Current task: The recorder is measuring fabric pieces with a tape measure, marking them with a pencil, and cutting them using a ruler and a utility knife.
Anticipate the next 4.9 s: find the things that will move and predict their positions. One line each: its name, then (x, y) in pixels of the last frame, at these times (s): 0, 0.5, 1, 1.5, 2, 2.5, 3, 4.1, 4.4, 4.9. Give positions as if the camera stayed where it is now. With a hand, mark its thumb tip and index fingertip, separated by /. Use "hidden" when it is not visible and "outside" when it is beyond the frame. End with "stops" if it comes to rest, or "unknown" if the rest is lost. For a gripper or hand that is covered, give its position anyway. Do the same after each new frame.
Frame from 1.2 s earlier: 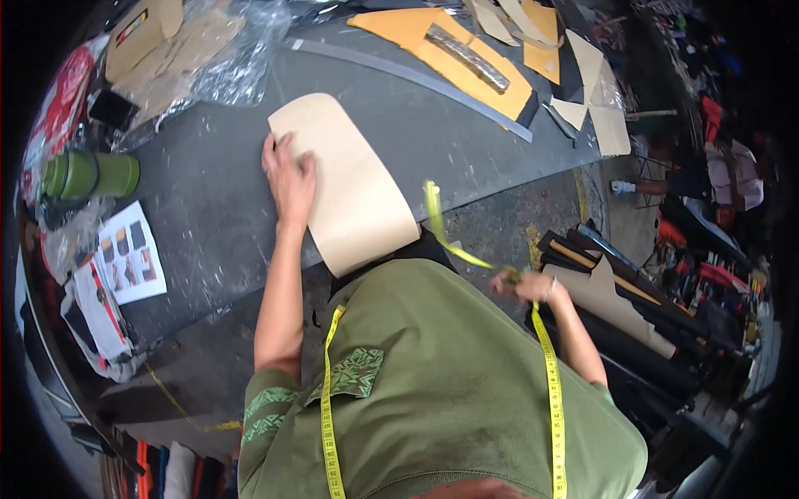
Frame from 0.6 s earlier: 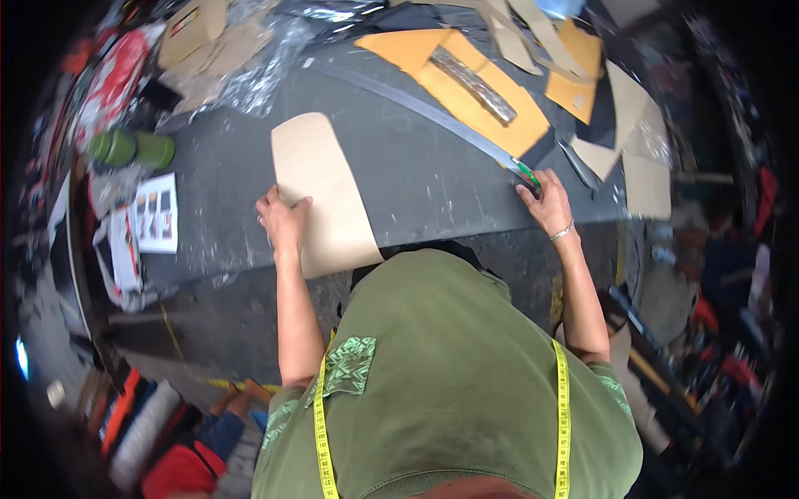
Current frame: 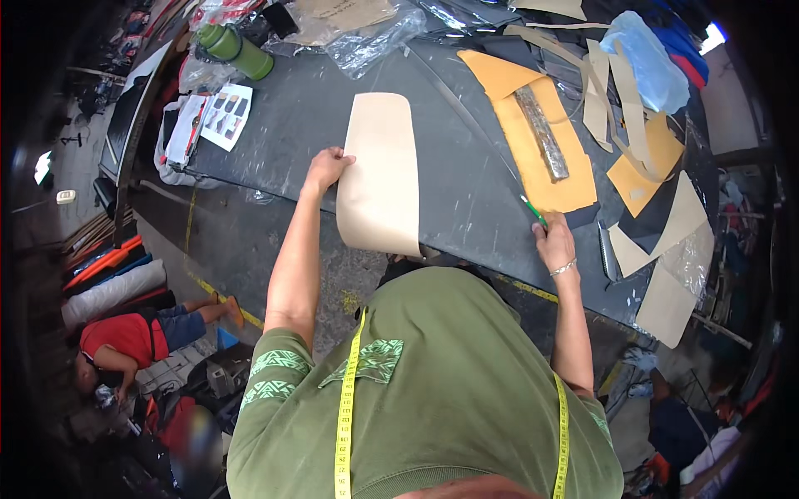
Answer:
large beige pattern sheet: (381, 175) (384, 163) (432, 172) (434, 176) stops
long metal ruler: (468, 122) (464, 139) (423, 176) (415, 175) (412, 188) (422, 178) (421, 175) (423, 180) (420, 170) (420, 170)
green pencil: (536, 213) (554, 238) (533, 209) (590, 227) (600, 224) stops
gray utility knife: (607, 252) (607, 252) (607, 252) (606, 243) (608, 240) (582, 237) (486, 253) stops
left hand: (355, 159)/(344, 155) (329, 136)/(316, 135) (374, 149)/(352, 139) (390, 157)/(356, 126) (403, 179)/(380, 137) (388, 149)/(350, 110) stops
right hand: (538, 226)/(545, 217) (543, 236)/(547, 249) (534, 225)/(538, 214) (600, 256)/(615, 239) (602, 254)/(611, 248) (567, 244)/(582, 240) (490, 267)/(493, 243) stops

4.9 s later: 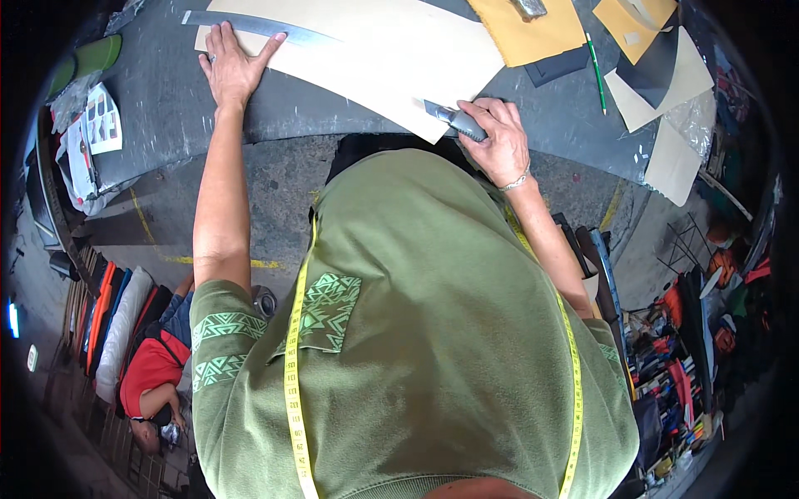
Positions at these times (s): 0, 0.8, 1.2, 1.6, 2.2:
gray utility knife: (458, 120) (456, 118) (455, 118) (456, 117) (274, 23)
right hand: (470, 137)/(464, 105) (475, 130)/(468, 102) (475, 131)/(467, 102) (472, 132)/(467, 104) (323, 25)/outside

